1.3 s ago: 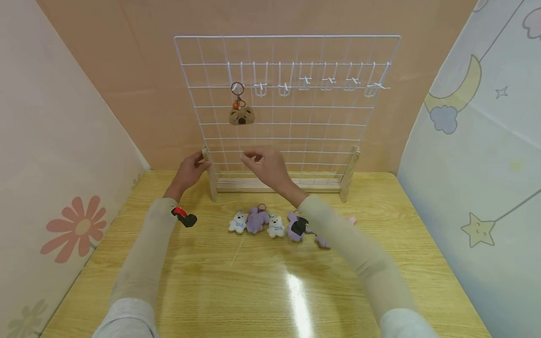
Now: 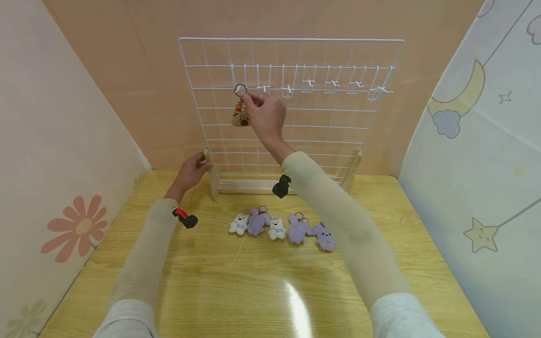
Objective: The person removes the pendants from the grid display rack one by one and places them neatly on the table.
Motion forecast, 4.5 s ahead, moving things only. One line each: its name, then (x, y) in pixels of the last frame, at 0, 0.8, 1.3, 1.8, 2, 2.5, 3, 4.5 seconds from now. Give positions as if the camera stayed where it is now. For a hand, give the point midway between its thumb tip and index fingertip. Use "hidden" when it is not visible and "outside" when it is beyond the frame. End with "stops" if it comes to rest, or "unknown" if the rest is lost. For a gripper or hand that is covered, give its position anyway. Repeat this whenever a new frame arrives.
brown plush animal keychain: (241, 116) (241, 117) (239, 123) (237, 136) (234, 150) (228, 178) (223, 199) (219, 226)
right hand: (245, 90) (247, 91) (244, 98) (240, 112) (238, 127) (230, 160) (224, 185) (221, 211)

